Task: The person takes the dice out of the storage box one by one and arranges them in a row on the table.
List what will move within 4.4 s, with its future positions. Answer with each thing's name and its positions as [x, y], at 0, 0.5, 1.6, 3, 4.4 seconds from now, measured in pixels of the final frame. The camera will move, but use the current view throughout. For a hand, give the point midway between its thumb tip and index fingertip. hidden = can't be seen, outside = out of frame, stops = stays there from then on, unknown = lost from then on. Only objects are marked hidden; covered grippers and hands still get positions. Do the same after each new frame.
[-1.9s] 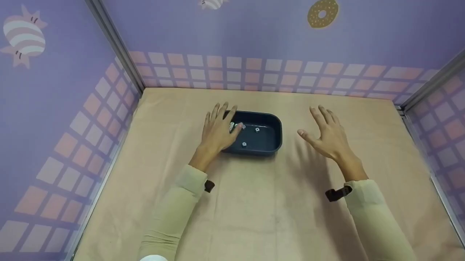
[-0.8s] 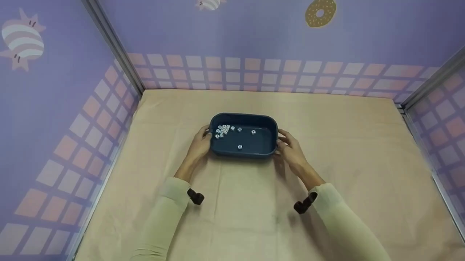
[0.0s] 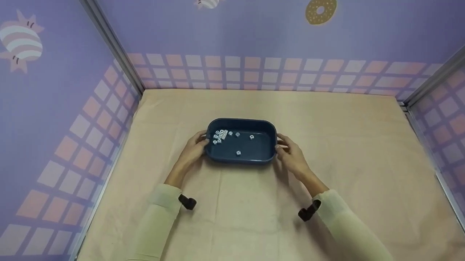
small white die: [238, 153] [238, 153] [237, 153] [238, 153] [273, 129]
right hand: [274, 136] [243, 138] [236, 146] [235, 150] [270, 128]

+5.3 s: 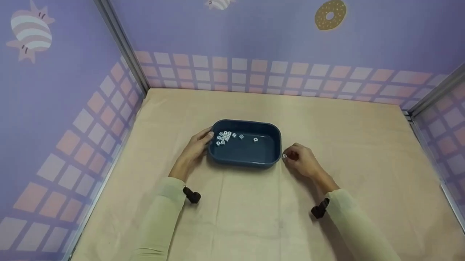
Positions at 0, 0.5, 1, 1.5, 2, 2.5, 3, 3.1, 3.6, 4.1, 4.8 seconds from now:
small white die: [256, 139] [256, 139] [256, 139] [256, 139] [256, 140] [256, 140] [254, 144] [254, 144] [266, 132] [293, 148] [288, 156]
right hand: [282, 154] [281, 155] [283, 140] [255, 130] [250, 134] [250, 137] [251, 140] [251, 139] [264, 130] [290, 145] [285, 154]

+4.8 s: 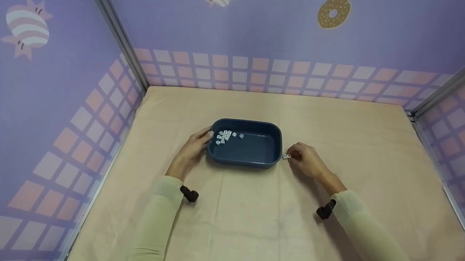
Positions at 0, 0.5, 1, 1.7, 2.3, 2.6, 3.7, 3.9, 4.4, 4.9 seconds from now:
small white die: [242, 136] [242, 136] [242, 136] [242, 136] [242, 136] [241, 136] [244, 141] [244, 142] [270, 127] [297, 150]
right hand: [286, 154] [282, 154] [283, 153] [255, 122] [239, 127] [238, 132] [240, 139] [240, 138] [266, 126] [293, 147]

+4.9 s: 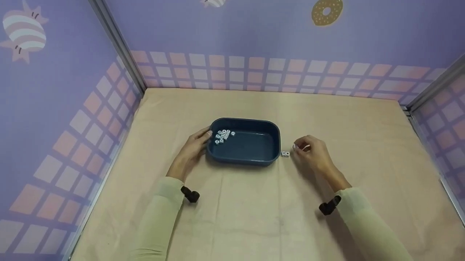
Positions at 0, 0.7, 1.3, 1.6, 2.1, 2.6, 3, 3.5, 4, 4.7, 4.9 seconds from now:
small white die: [295, 146] [291, 154] stops
right hand: [292, 144] [288, 153] [285, 153] [286, 153] [286, 151] [288, 130] [251, 118] [231, 124] [229, 128] [229, 131] [229, 132]

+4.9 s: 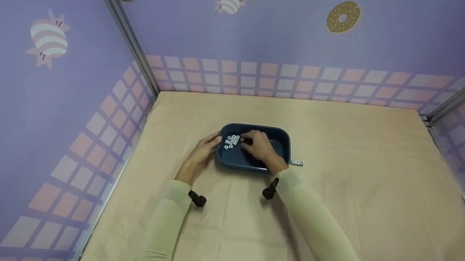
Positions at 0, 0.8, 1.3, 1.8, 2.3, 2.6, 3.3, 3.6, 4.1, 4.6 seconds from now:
small white die: [242, 139] [241, 143] [271, 138] [309, 153] [306, 163] stops
right hand: [239, 137] [237, 140] [267, 136] [305, 151] [302, 161] [301, 161] [299, 161] [301, 155] [272, 136] [241, 133]

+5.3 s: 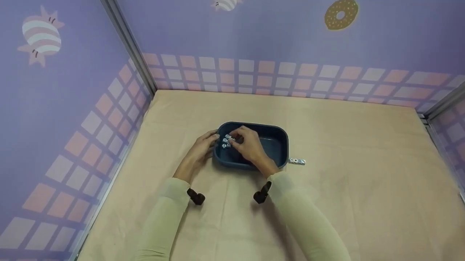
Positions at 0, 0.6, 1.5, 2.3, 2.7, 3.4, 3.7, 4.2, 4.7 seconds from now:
small white die: [228, 145] [229, 145] [228, 145] [229, 146] [230, 150] [233, 147] [251, 139] [302, 144] [309, 160]
right hand: [227, 135] [227, 143] [226, 145] [227, 145] [227, 147] [230, 144] [247, 137] [297, 141] [306, 158]

